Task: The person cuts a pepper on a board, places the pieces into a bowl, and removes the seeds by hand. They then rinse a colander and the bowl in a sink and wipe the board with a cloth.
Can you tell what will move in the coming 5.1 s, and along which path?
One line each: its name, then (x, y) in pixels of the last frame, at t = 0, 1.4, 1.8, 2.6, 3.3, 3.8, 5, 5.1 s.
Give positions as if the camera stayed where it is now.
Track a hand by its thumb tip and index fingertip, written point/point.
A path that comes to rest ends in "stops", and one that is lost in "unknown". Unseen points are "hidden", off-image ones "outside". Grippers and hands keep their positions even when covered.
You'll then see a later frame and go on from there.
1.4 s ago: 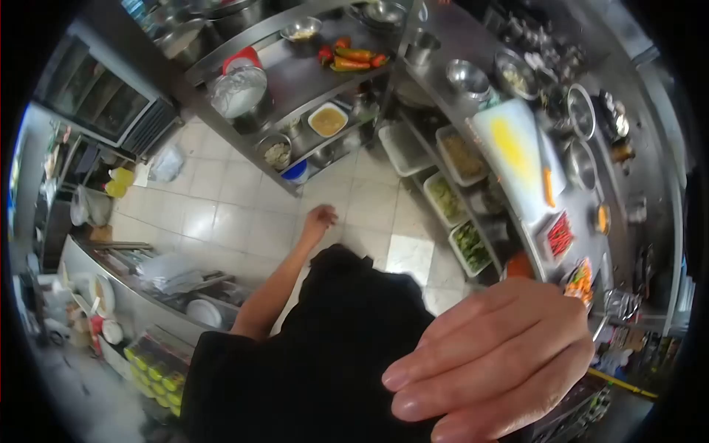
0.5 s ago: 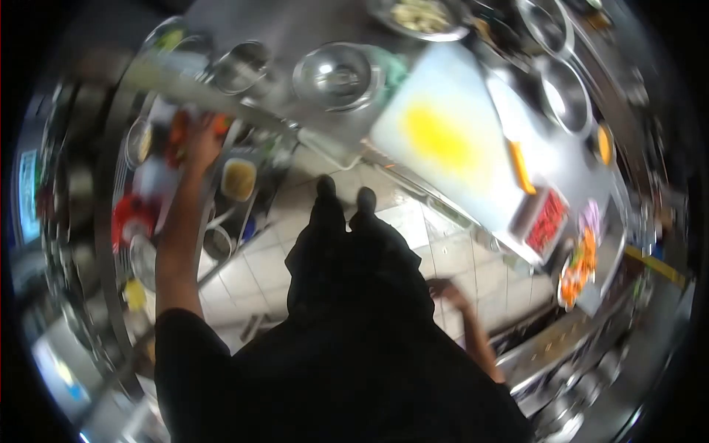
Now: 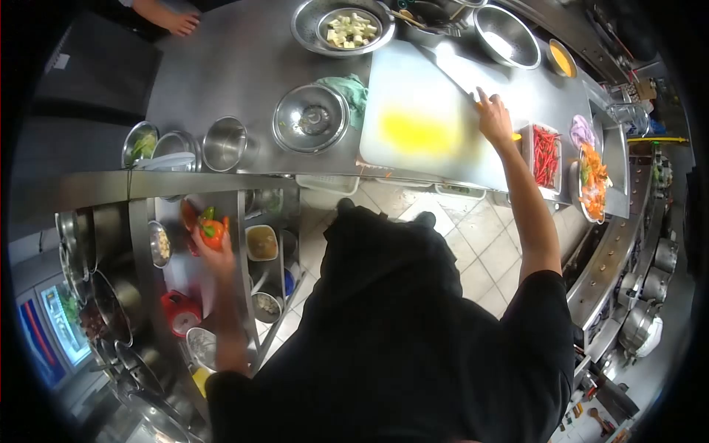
large knife with orange handle: (470, 89) (517, 171) (515, 177) (480, 110) (429, 210) (477, 210) (503, 170) (503, 171)
green cloth: (349, 95) (349, 95) (349, 95) (402, 106) (398, 244) (369, 90) (358, 84) (358, 84)
short red-orange pepper: (212, 233) (450, 128) (450, 128) (450, 128) (450, 128) (450, 128) (462, 124) (462, 126)
left hand: (220, 231)/(201, 222) (371, 311)/(378, 301) (342, 193)/(345, 182) (397, 125)/(393, 100) (378, 273)/(394, 257) (371, 104)/(362, 82) (472, 136)/(474, 116) (472, 138)/(476, 119)
right hand: (483, 111)/(479, 88) (512, 200)/(519, 176) (502, 207)/(519, 186) (474, 166)/(487, 129) (456, 232)/(447, 241) (494, 238)/(490, 245) (510, 212)/(512, 200) (512, 209)/(514, 196)

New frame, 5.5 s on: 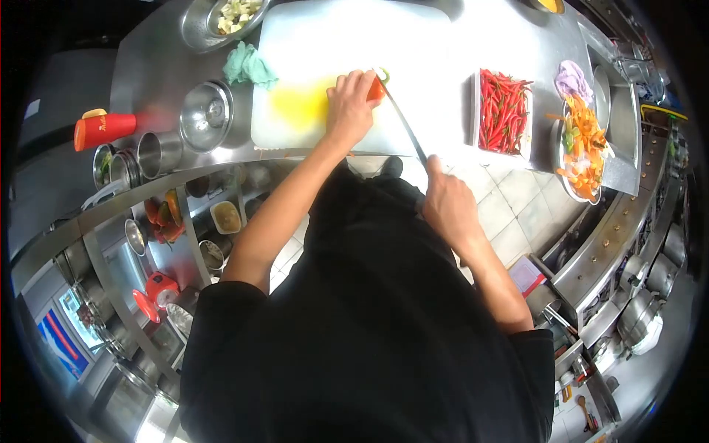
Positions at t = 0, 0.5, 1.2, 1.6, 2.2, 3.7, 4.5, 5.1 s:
large knife with orange handle: (412, 135) (392, 101) (396, 99) (375, 130) (419, 127) (406, 118) (413, 120) (424, 154)
short red-orange pepper: (372, 90) (367, 82) (320, 58) (308, 51) stops
slim yellow-orange pepper: (174, 207) (174, 207) (174, 207) (172, 202) (272, 133) (324, 77) stops
large orange pepper: hidden hidden hidden (174, 226) (174, 226) (174, 226) (272, 156) (382, 96)
left hand: (376, 100)/(375, 75) (369, 91)/(364, 68) (304, 75)/(298, 53) (170, 208)/(160, 207) (275, 144)/(263, 119) (187, 209)/(174, 206) (277, 169)/(267, 140) (385, 105)/(391, 86)
right hand: (435, 186)/(436, 167) (419, 153)/(415, 130) (398, 129)/(394, 116) (380, 161)/(385, 151) (421, 154)/(428, 149) (407, 150)/(413, 142) (422, 149)/(427, 139) (449, 212)/(449, 197)

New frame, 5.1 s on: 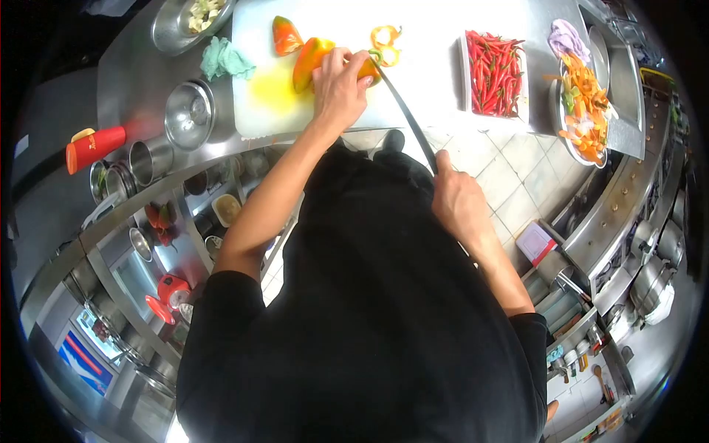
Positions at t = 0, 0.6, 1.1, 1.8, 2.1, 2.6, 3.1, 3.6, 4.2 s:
large knife with orange handle: (413, 124) (383, 75) (429, 73) (387, 115) (390, 111) (420, 104) (420, 130) (407, 79) (388, 114)
large orange pepper: (363, 69) (358, 63) (305, 59) stops
small red and green pepper: hidden hidden hidden (169, 219) (180, 231) (360, 85) (365, 77) (316, 68) (314, 68)
left hand: (367, 77)/(369, 57) (359, 68)/(357, 48) (244, 129)/(234, 111) (173, 219)/(161, 215) (177, 228)/(169, 223) (358, 101)/(355, 83) (369, 85)/(371, 66) (324, 78)/(315, 59) (157, 215)/(155, 205)
right hand: (446, 182)/(444, 166) (411, 114)/(405, 89) (430, 96)/(426, 90) (394, 150)/(396, 144) (401, 138)/(403, 132) (442, 143)/(442, 130) (450, 180)/(449, 155) (414, 109)/(412, 103) (395, 147)/(398, 146)

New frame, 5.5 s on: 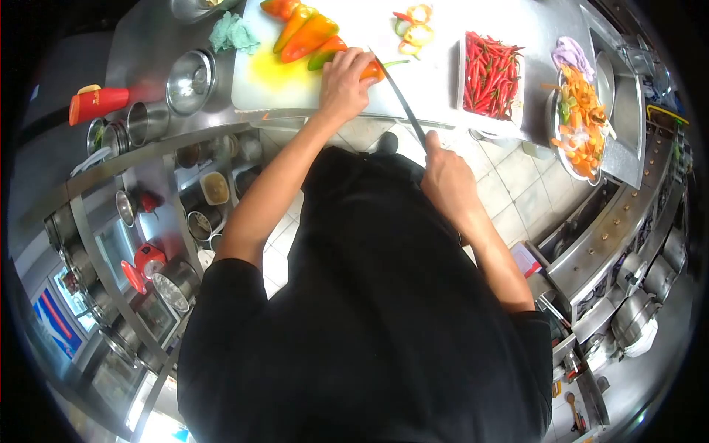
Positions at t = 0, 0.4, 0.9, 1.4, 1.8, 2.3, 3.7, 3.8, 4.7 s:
large knife with orange handle: (409, 113) (390, 74) (414, 91) (360, 94) (407, 72) (411, 100) (347, 55) stops
tapered orange pepper: (371, 70) (353, 59) (300, 70) stops
small red pepper: (150, 202) (150, 202) (150, 202) (144, 204) (282, 102) (380, 72) (235, 75) (226, 76) (271, 69)
bunch of pepper tops: (413, 30) (413, 30) (413, 30) (413, 30) (413, 30) (413, 30) (413, 30) (407, 37) outside
left hand: (372, 79)/(374, 59) (355, 70)/(360, 49) (150, 219)/(139, 207) (150, 202)/(139, 197) (291, 116)/(276, 89) (380, 83)/(379, 58) (246, 81)/(230, 68) (239, 84)/(223, 68) (333, 74)/(335, 57)
right hand: (434, 165)/(434, 143) (400, 102)/(404, 88) (409, 118)/(413, 104) (355, 120)/(363, 104) (412, 96)/(418, 87) (441, 149)/(438, 129) (365, 62)/(376, 44) (386, 54)/(396, 22) outside

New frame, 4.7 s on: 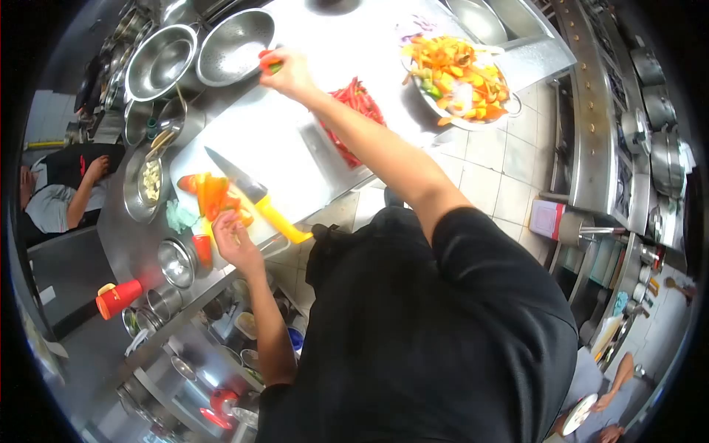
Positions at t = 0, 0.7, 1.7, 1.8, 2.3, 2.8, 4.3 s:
large knife with orange handle: (253, 192) (253, 192) (302, 158) (314, 162) (296, 198) (265, 165) (305, 201)
tapered orange pepper: (230, 226) (230, 226) (230, 226) (230, 226) (230, 226) (230, 226) (252, 199)
small red pepper: (203, 248) (199, 255) (238, 199) (243, 198) (246, 195) (236, 194) (226, 198)
bunch of pepper tops: (270, 62) (483, 72) (448, 87) stops
left hand: (241, 224)/(232, 214) (220, 261)/(196, 256) (260, 193)/(254, 177) (271, 198)/(263, 185) (272, 198)/(266, 183) (270, 198)/(263, 186) (277, 207)/(268, 191)
right hand: (263, 76)/(263, 67) (479, 76)/(475, 57) (306, 196)/(316, 193) (309, 197)/(321, 197) (324, 228)/(321, 220) (283, 190)/(284, 182) (328, 233)/(330, 225)

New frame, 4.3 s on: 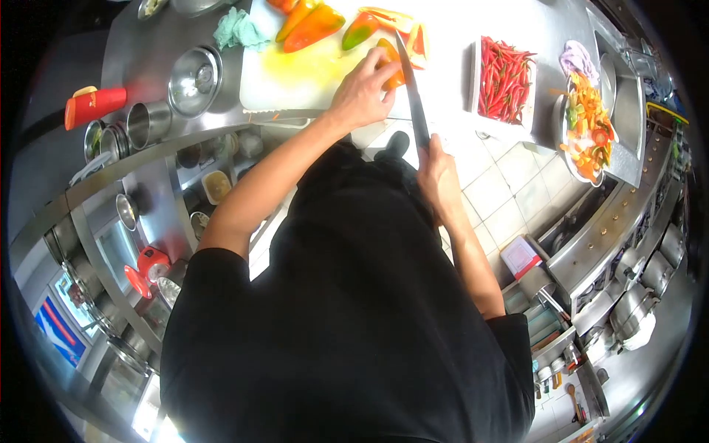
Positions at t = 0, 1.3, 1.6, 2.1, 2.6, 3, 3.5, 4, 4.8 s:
large knife with orange handle: (415, 105) (380, 151) (395, 115) (393, 110) (389, 96) (387, 104) (371, 86) (386, 173) (364, 106)
large orange pepper: (314, 28) (314, 28) (314, 28) (314, 28) (314, 28) (314, 28) (314, 28) (309, 3) (291, 78)
small red and green pepper: (360, 31) (364, 16) (338, 43) (351, 65) (354, 50) (355, 49) (359, 46) (349, 36) (349, 36)
tapered orange pepper: (390, 64) (381, 50) stops
left hand: (392, 90)/(399, 68) (358, 25)/(368, 3) (326, 47)/(346, 29) (352, 72)/(351, 52) (355, 66)/(353, 48) (358, 62)/(360, 46) (359, 61)/(364, 49) (320, 14)/outside (298, 94)/(292, 78)
right hand: (422, 152)/(430, 147) (407, 197)/(412, 183) (406, 149)/(410, 145) (408, 156)/(414, 148) (406, 142)/(413, 135) (399, 153)/(406, 147) (374, 123)/(381, 116) (395, 218)/(404, 209) (391, 151)/(397, 140)

